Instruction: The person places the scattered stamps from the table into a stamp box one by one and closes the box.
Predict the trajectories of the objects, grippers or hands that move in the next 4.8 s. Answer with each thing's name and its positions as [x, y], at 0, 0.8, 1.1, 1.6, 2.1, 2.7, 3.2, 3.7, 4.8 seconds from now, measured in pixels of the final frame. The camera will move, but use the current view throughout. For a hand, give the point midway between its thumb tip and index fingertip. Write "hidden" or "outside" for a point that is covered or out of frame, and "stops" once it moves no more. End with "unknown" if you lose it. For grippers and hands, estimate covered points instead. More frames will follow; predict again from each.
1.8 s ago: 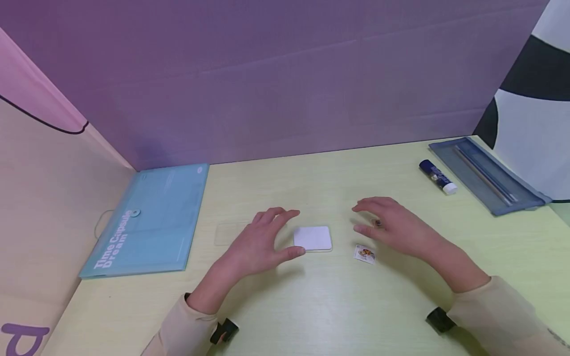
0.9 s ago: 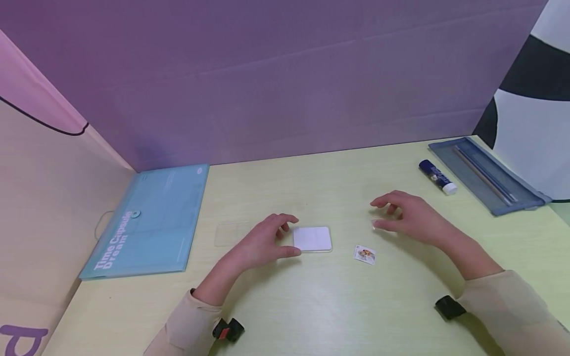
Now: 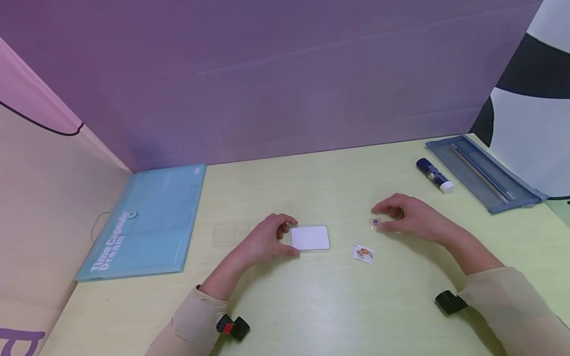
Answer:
small tan stamp: [375, 223] [376, 222] [376, 222] [376, 221] [375, 222] [369, 221] [361, 222] [351, 223] [336, 227]
right hand: [383, 219] [381, 220] [381, 220] [383, 218] [383, 219] [377, 216] [369, 217] [359, 218] [345, 222]

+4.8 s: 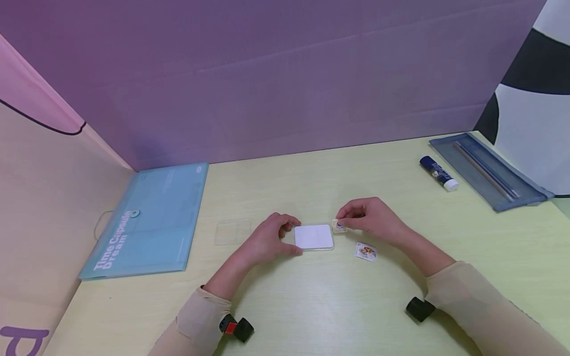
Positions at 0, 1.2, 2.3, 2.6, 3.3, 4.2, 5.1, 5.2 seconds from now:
small tan stamp: [339, 225] [323, 231] stops
right hand: [348, 221] [333, 225] [333, 227] [334, 224] [345, 226] [361, 234] [370, 245] [370, 246]

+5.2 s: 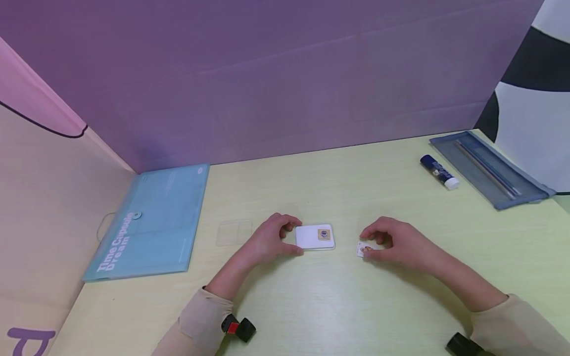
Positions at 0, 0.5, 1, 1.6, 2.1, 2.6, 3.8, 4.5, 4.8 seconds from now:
white stamp with orange picture: [366, 251] [367, 251] [365, 252] [365, 251] [365, 248] [359, 245] [332, 234] [324, 233] [321, 232]
right hand: [371, 245] [372, 249] [370, 249] [370, 246] [371, 242] [365, 239] [340, 228] [332, 226] [329, 226]

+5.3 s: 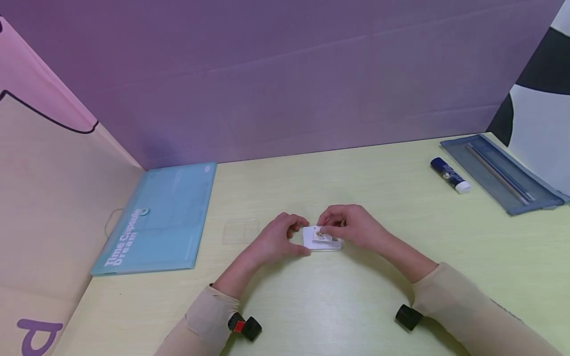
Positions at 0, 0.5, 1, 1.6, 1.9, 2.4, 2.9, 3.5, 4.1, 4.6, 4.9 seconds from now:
left hand: [319, 237] [319, 238] [319, 237] [319, 237] [319, 237] [319, 237] [319, 236] [318, 233] [310, 226] [301, 224] [294, 224]
right hand: [331, 228] [327, 229] [323, 229] [324, 231] [322, 231] [323, 228] [323, 226] [322, 224] [313, 224] [306, 225] [302, 226]

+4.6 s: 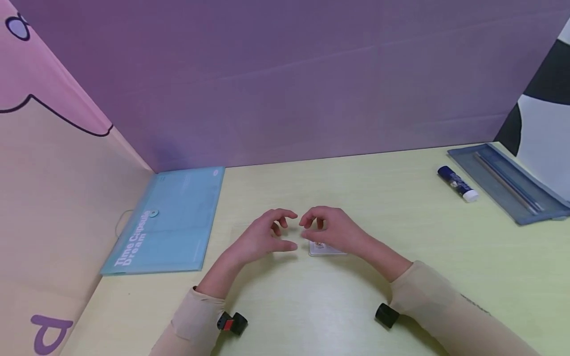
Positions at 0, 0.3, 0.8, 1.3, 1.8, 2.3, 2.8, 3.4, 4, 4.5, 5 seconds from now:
left hand: [307, 228] [300, 228] [285, 229] [269, 229] [257, 229] [251, 228] [250, 230] [250, 233] stops
right hand: [312, 229] [309, 230] [302, 230] [295, 232] [285, 235] [277, 235] [276, 234] [275, 231] [276, 234] stops

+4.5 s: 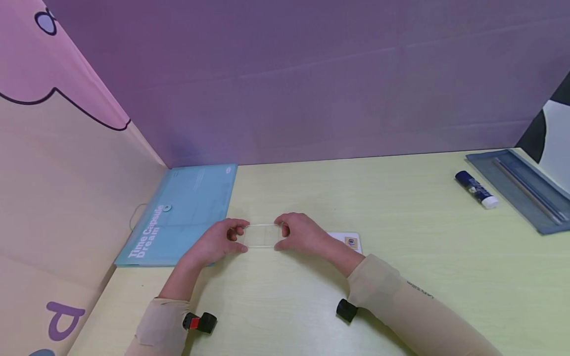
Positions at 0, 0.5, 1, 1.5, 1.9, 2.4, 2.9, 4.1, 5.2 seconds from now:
clear plastic box lid: [262, 235] [263, 237] [266, 235] [274, 232] [284, 232] [300, 232] [315, 233] [339, 241] [340, 243]
left hand: [261, 235] [262, 235] [264, 234] [271, 231] [282, 231] [296, 230] [311, 232] [332, 239] [335, 243]
right hand: [288, 234] [288, 235] [290, 233] [298, 231] [310, 230] [326, 231] [341, 233] [364, 241] [367, 243]

